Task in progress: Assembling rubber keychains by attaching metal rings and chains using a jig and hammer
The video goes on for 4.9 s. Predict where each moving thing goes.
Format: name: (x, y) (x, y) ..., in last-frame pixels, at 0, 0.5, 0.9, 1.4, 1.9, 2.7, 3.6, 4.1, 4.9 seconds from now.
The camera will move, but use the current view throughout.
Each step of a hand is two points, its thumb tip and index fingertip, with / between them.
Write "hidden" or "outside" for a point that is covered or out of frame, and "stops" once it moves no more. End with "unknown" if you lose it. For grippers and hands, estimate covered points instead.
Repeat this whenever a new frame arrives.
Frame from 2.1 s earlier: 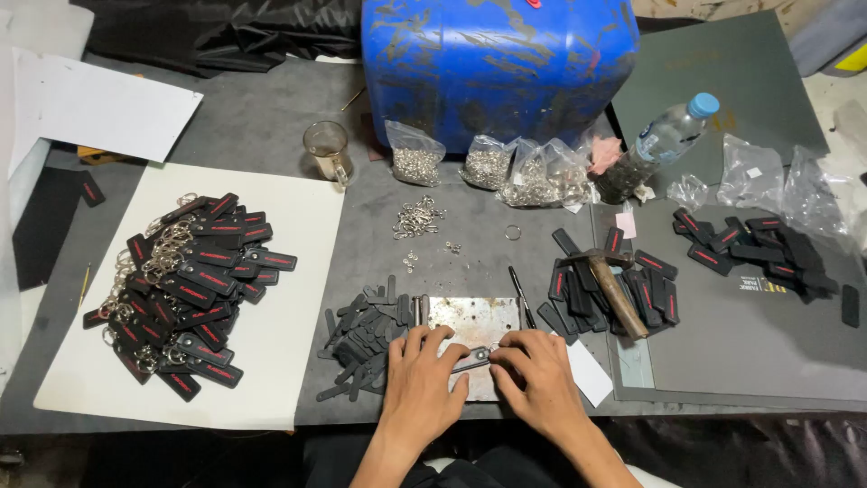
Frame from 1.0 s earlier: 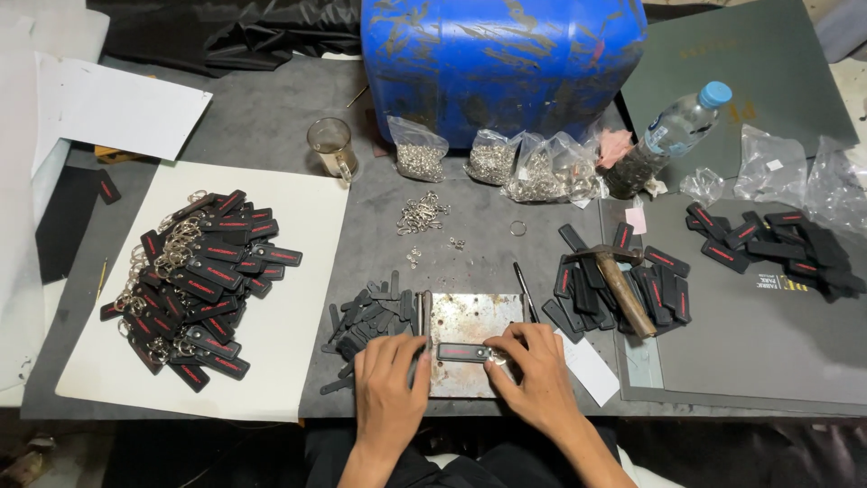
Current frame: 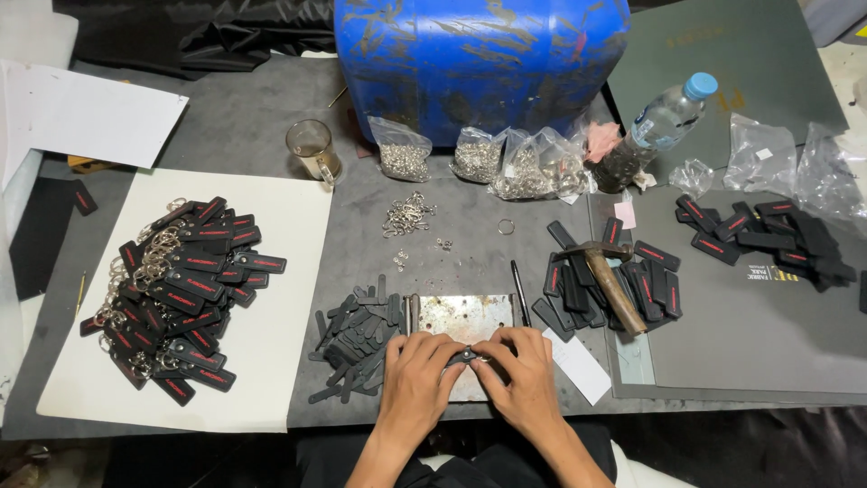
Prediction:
black keychain with metal ring: (459, 357) (458, 357) (457, 357) (450, 358) (452, 356) (454, 355) (452, 354) (454, 340) (470, 339)
metal punch rod: (415, 316) (415, 316) (415, 316) (408, 311) (409, 309) (409, 309) (399, 306) (436, 317) (457, 328)
left hand: (463, 362)/(462, 350) (463, 361)/(461, 349) (462, 362)/(461, 348) (406, 322)/(400, 312) (391, 314)/(383, 329) (390, 323)/(393, 316) (390, 325)/(391, 301) (442, 324)/(444, 314) (460, 333)/(463, 322)
right hand: (475, 360)/(477, 347) (474, 359)/(476, 349) (471, 363)/(471, 345) (471, 365)/(474, 346) (473, 365)/(477, 340) (474, 364)/(478, 340) (475, 364)/(476, 343) (470, 349)/(472, 330) (470, 345)/(471, 328)

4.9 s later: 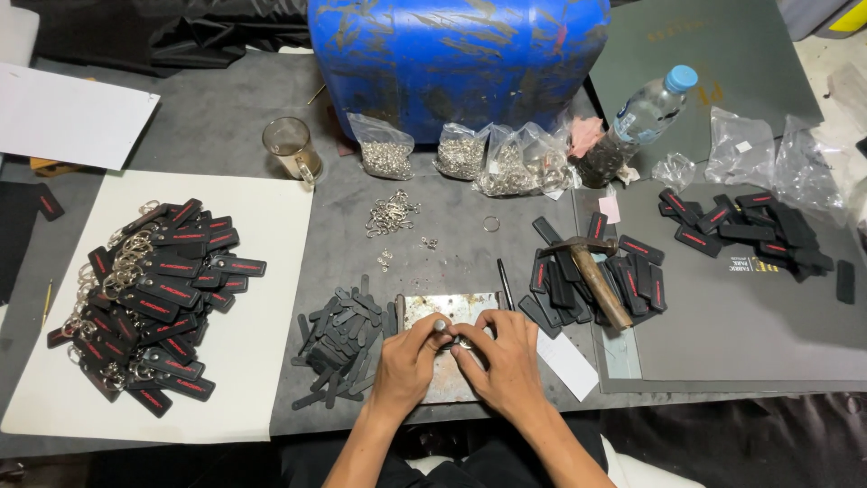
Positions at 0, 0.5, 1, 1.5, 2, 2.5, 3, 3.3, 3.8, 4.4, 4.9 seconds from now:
black keychain with metal ring: (454, 340) (457, 343) (461, 344) (460, 343) (459, 344) (464, 344) (439, 345) (437, 346) (463, 353) (456, 401) (434, 406)
metal punch rod: (440, 329) (456, 336) (456, 333) (459, 330) (460, 330) (462, 327) (397, 311) (406, 320) (407, 331) stops
hammer with wooden handle: (597, 281) (597, 281) (595, 272) (609, 287) (585, 342) (564, 388) (597, 273) stops
left hand: (443, 335)/(446, 323) (434, 338)/(453, 332) (427, 342)/(453, 337) (431, 342)/(454, 336) (436, 338)/(454, 336) (445, 338)/(458, 328) (408, 321)/(404, 308) (412, 329)/(408, 319) (406, 331)/(398, 314) (460, 399)/(469, 408) (439, 406)/(449, 408)
right hand: (454, 346)/(455, 330) (459, 347)/(458, 329) (594, 297)/(615, 284) (592, 322)/(610, 308) outside (555, 434)/(562, 433) (592, 310)/(625, 282) (464, 348)/(468, 335) (505, 358)/(502, 351) (474, 380)/(464, 384) (450, 392)/(453, 391)

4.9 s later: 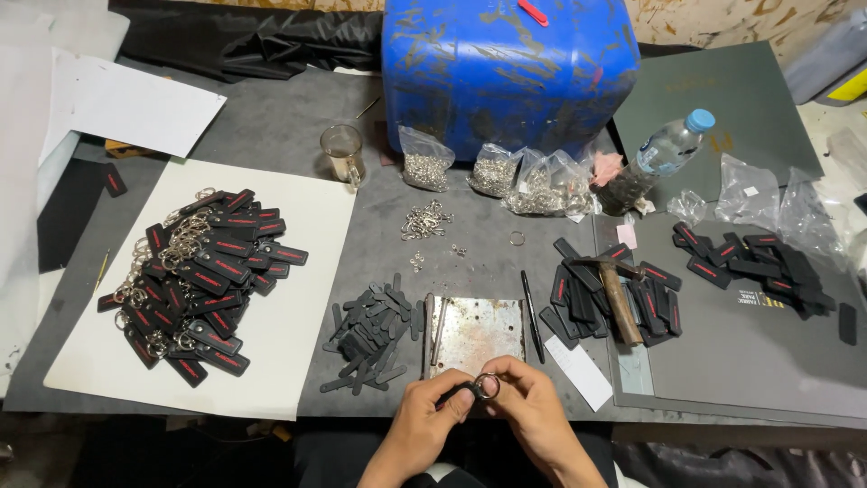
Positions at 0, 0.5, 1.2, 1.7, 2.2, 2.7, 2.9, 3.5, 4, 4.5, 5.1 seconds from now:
black keychain with metal ring: (471, 389) (434, 363) (323, 385) hidden hidden hidden hidden hidden hidden hidden hidden
black rubber tag with red lettering: (557, 325) (557, 325) (557, 325) (557, 325) (557, 325) (557, 325) (557, 325) (553, 323) (514, 372) (439, 380) (318, 378)
left hand: (475, 391)/(482, 397) (435, 366)/(450, 371) (305, 369)/(311, 364) (191, 307)/(169, 289) (278, 349)/(283, 339) (382, 377)/(392, 369) (432, 375)/(443, 369) (496, 393)/(505, 391) (500, 381)/(509, 371) (439, 377)/(445, 369) (317, 373)/(331, 369)
right hand: (483, 383)/(483, 384) (498, 340)/(480, 328) (353, 383)/(346, 387) (214, 313)/(227, 287) (346, 374)/(340, 373) (459, 394)/(452, 391) (537, 381)/(533, 370) (565, 349)/(577, 343) (523, 396)/(526, 404) (485, 397)/(483, 392) (381, 359)/(403, 337)

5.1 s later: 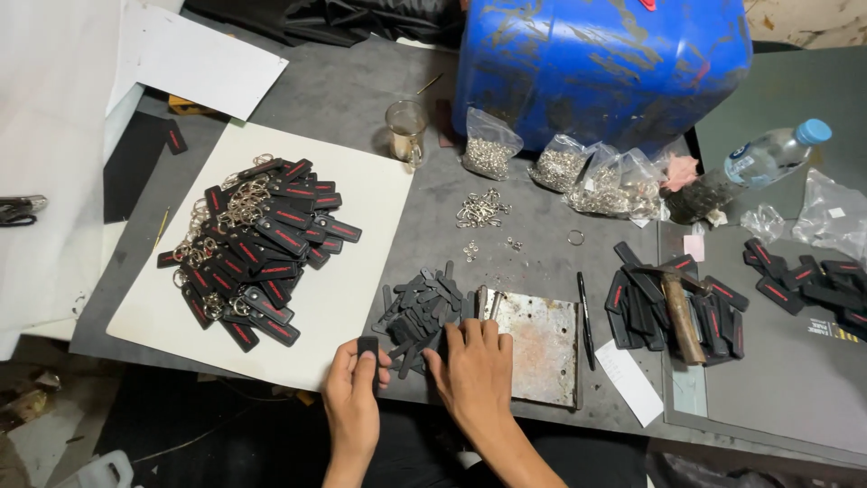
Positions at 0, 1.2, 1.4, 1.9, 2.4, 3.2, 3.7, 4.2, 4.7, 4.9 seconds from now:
black rubber tag with red lettering: (367, 361) (487, 382) (502, 392) (511, 397) (516, 404) (500, 390) (525, 392) (526, 400) (516, 400) (514, 399)
thin black rubber strap: hidden (529, 390) (538, 396) (542, 387) (547, 381) (547, 387) (546, 386) (537, 392) (531, 392) (530, 391)
left hand: (367, 355)/(380, 353) (523, 383)/(524, 385) (535, 392)/(537, 403) (540, 392)/(542, 399) (539, 394)/(543, 396) (525, 384)/(529, 393) (520, 389)/(524, 385) (525, 396)/(536, 394) (523, 396)/(530, 392) (521, 396)/(527, 391)
right hand: (428, 348)/(451, 329) (541, 389)/(536, 386) (548, 389)/(544, 386) (556, 393)/(544, 395) (559, 400)/(548, 396) (553, 398)/(548, 372) (557, 386)/(549, 387) (542, 392)/(533, 381) stops

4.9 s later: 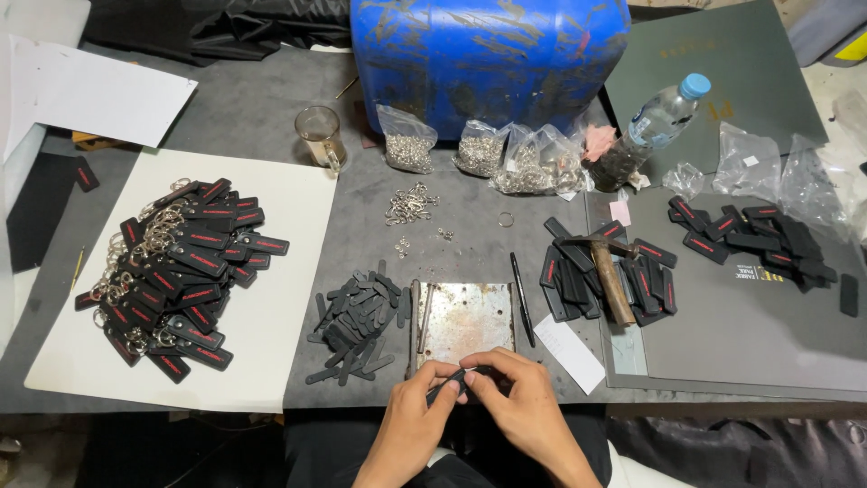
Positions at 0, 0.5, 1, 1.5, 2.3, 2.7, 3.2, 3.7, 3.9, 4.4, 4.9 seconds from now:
black rubber tag with red lettering: (444, 388) (441, 386) (417, 370) (401, 342) (419, 334) (434, 344) (449, 348) (465, 349) (457, 358) (447, 371) (442, 374)
thin black rubber strap: (462, 377) (459, 375) (444, 349) (425, 320) (442, 308) (457, 319) (465, 331) (483, 327) (479, 337) (480, 348) (475, 356)
left hand: (454, 383)/(462, 378) (450, 384)/(460, 377) (422, 362)/(431, 358) (406, 333)/(414, 328) (427, 328)/(429, 319) (441, 339)/(443, 331) (445, 349)/(452, 341) (470, 355)/(468, 335) (448, 351)/(463, 353) (463, 363)/(472, 368) (452, 367)/(455, 374)
right hand: (468, 374)/(460, 367) (463, 372)/(454, 366) (476, 323)/(469, 318) (449, 242)/(451, 243) (443, 322)/(439, 324) (450, 334)/(448, 338) (456, 345)/(475, 329) (475, 337)/(479, 313) (479, 345)/(480, 344) (479, 353)/(479, 359) (488, 350)/(485, 360)

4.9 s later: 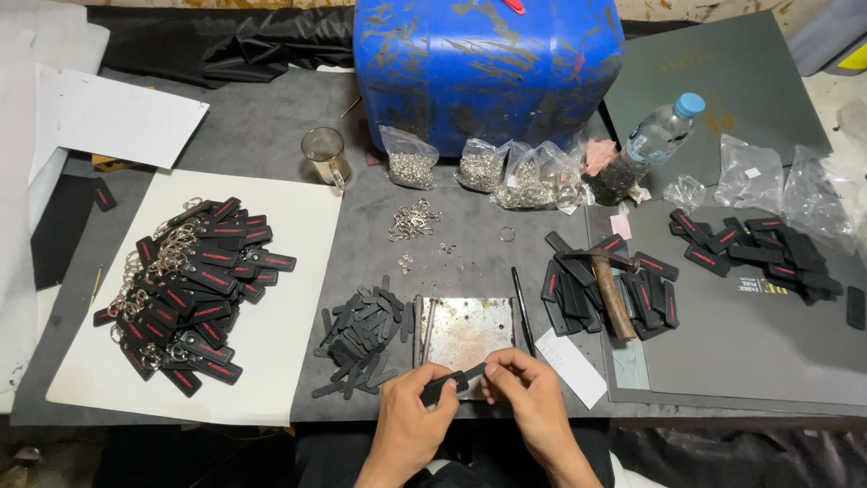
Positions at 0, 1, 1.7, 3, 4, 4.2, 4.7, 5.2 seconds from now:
black rubber tag with red lettering: (442, 389) (438, 393) (427, 386) (441, 386) (442, 392) (437, 388) (433, 376) (419, 359)
thin black rubber strap: (474, 371) (468, 384) (455, 372) (469, 372) (471, 377) (466, 370) (462, 358) (445, 341)
left hand: (452, 383)/(455, 389) (461, 385)/(463, 386) (446, 375)/(448, 381) (445, 378)/(453, 394) (449, 386)/(454, 408) (443, 381)/(447, 407) (443, 369)/(449, 387) (426, 350)/(429, 368)
right hand: (487, 365)/(484, 375) (474, 382)/(467, 383) (478, 375)/(474, 380) (480, 391)/(473, 383) (486, 369)/(480, 383) (488, 367)/(480, 374) (480, 373)/(474, 381) (479, 347)/(473, 353)

